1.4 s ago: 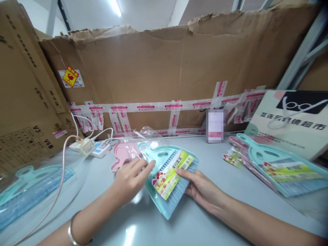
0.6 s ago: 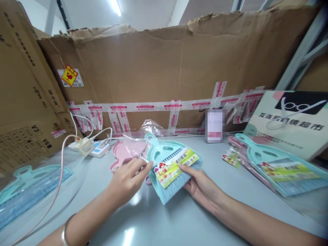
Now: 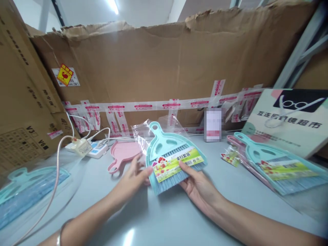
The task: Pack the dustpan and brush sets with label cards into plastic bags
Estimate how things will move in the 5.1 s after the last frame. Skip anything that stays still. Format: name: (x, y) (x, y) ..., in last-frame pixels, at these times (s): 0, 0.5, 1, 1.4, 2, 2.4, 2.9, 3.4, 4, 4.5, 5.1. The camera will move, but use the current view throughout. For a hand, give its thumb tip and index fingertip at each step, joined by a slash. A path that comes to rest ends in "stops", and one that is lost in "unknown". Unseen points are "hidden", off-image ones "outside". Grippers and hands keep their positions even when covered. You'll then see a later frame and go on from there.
teal dustpan and brush set with label card: (172, 159) (162, 163) (164, 167) (162, 162) (164, 149) (160, 148) (159, 147) (160, 142) (164, 156) (157, 147) (159, 146)
clear plastic bag: (159, 142) (158, 148) (164, 159) (162, 159) (161, 154) (159, 148) (159, 147) (159, 143) (162, 156) (157, 147) (158, 147)
left hand: (150, 164)/(146, 151) (151, 167)/(149, 157) (152, 166)/(152, 159) (149, 182)/(151, 153) (149, 195)/(145, 147) (144, 163)/(144, 160) (143, 164)/(143, 164) (144, 165)/(144, 165) (149, 167)/(146, 173) (143, 161)/(140, 167) (141, 164)/(130, 151)
right hand: (178, 161)/(177, 154) (182, 155)/(182, 150) (176, 161)/(174, 158) (178, 163)/(175, 156) (179, 159)/(177, 158) (182, 163)/(182, 141) (174, 182)/(167, 170) (181, 174)/(179, 172) (178, 193)/(184, 203) (184, 159)/(186, 163) (182, 157)/(191, 153)

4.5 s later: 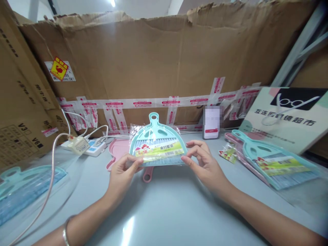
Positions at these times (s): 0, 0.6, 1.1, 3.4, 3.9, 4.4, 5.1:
teal dustpan and brush set with label card: (157, 144) (159, 144) (161, 147) hidden (283, 161) stops
clear plastic bag: (157, 145) (159, 145) (160, 148) hidden (285, 163) stops
pink dustpan: (120, 150) (120, 150) (120, 150) (120, 150) (120, 150) (126, 149) (139, 155)
pink brush with white bristles: (149, 172) (149, 172) (149, 172) (149, 172) (149, 172) (149, 172) (177, 168)
left hand: (143, 159)/(140, 165) (141, 161)/(130, 148) (148, 164)/(130, 143) (97, 139)/(100, 137) unknown
right hand: (184, 156)/(187, 160) (183, 154)/(192, 151) (175, 162)/(189, 142) unknown

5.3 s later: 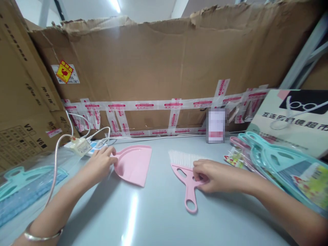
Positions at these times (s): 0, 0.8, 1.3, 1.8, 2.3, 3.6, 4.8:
pink dustpan: (133, 165) (129, 175) (152, 174) (150, 177) (171, 185) (170, 186) (180, 189)
pink brush with white bristles: (188, 175) (201, 190) (222, 188) (183, 175) (175, 177) (172, 180) (180, 186)
left hand: (110, 161)/(116, 166) (124, 152)/(124, 155) (139, 158)/(141, 156) (145, 156)/(147, 155) (163, 172)/(161, 159) (161, 171)/(162, 160) (145, 170)/(143, 151)
right hand: (203, 185)/(203, 185) (191, 178)/(182, 180) (210, 165)/(205, 164) (185, 154)/(180, 154) (181, 154)/(179, 154) (175, 160)/(174, 165) (176, 161)/(177, 165)

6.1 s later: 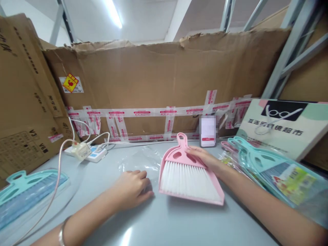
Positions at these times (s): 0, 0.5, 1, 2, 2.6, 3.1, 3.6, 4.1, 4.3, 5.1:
pink dustpan: (188, 174) (162, 179) (153, 172) (150, 166) (154, 167) (146, 156) (184, 137) (191, 164) (194, 163) (165, 165)
pink brush with white bristles: (187, 169) (162, 176) (153, 168) (149, 162) (153, 161) (144, 152) (182, 133) (186, 161) (191, 162) (163, 161)
yellow-green label card: (227, 159) (210, 160) (194, 161) (195, 169) (161, 172) (150, 157) (189, 140) (194, 159) (199, 160) (173, 162)
clear plastic bag: (139, 164) (125, 163) (125, 163) (125, 163) (125, 163) (125, 163) (147, 169) (146, 170) (142, 168) (134, 154)
left hand: (150, 188)/(148, 188) (150, 172)/(151, 165) (141, 164)/(141, 156) (139, 161)/(138, 155) (141, 162)/(144, 156) (141, 162)/(135, 152) (140, 168)/(138, 154) (143, 171)/(142, 170) (158, 190)/(161, 185) (145, 180)/(152, 175)
right hand: (184, 150)/(184, 152) (191, 158)/(190, 158) (197, 167)/(193, 163) (198, 162)/(202, 159) (165, 165)/(172, 164) (175, 155)/(187, 142) (190, 141)/(189, 135) (196, 152)/(192, 152) (199, 153)/(195, 154) (175, 161)/(171, 158)

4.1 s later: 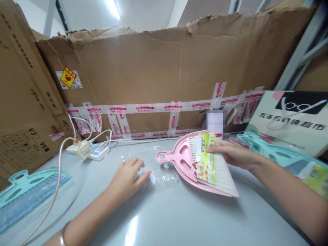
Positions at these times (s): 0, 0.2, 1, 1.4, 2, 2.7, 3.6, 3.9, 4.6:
pink dustpan: (200, 163) (203, 162) (172, 164) (167, 161) (166, 161) (163, 165) (163, 164) (162, 163) (164, 160)
pink brush with white bristles: (195, 160) (199, 161) (169, 160) (165, 156) (164, 155) (162, 159) (162, 162) (160, 162) (160, 158)
yellow-green label card: (206, 159) (210, 159) (181, 162) (176, 163) (171, 163) (167, 163) (169, 165) (166, 161) (164, 155)
clear plastic bag: (151, 169) (146, 168) (138, 153) (159, 147) (163, 150) (163, 163) stops
left hand: (149, 171)/(146, 170) (165, 191)/(168, 185) (151, 181)/(158, 175) (154, 204)/(172, 189) (159, 172)/(154, 163) (152, 167)/(151, 167) (151, 165)/(151, 162) (150, 165)/(151, 166) (149, 167)/(146, 170)
right hand: (205, 150)/(201, 150) (209, 150)/(204, 151) (182, 160)/(178, 157) (180, 162)/(175, 159) (179, 160)/(176, 158) (182, 170)/(173, 158) (179, 166)/(173, 162) (179, 166)/(178, 168) (188, 189)/(175, 150)

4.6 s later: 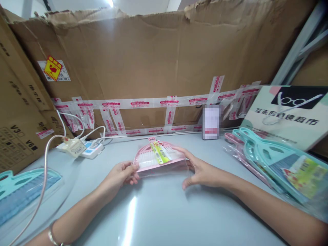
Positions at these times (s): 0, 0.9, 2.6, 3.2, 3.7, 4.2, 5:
pink dustpan: (159, 157) (156, 160) (177, 149) (169, 156) (157, 164) (163, 177) (168, 225)
pink brush with white bristles: (155, 156) (153, 157) (170, 151) (165, 157) (157, 163) (161, 168) (174, 192)
yellow-green label card: (159, 152) (161, 154) (176, 139) (170, 141) (196, 138) (202, 145) (202, 145)
clear plastic bag: (159, 161) (153, 163) hidden (21, 183) stops
left hand: (143, 165)/(140, 168) (153, 191)/(145, 158) unknown
right hand: (184, 188)/(171, 147) (181, 155)/(176, 155) (188, 147)/(186, 144) (181, 152)/(178, 148) (192, 142)/(194, 133) (166, 177)/(160, 173) (172, 190)/(155, 175)

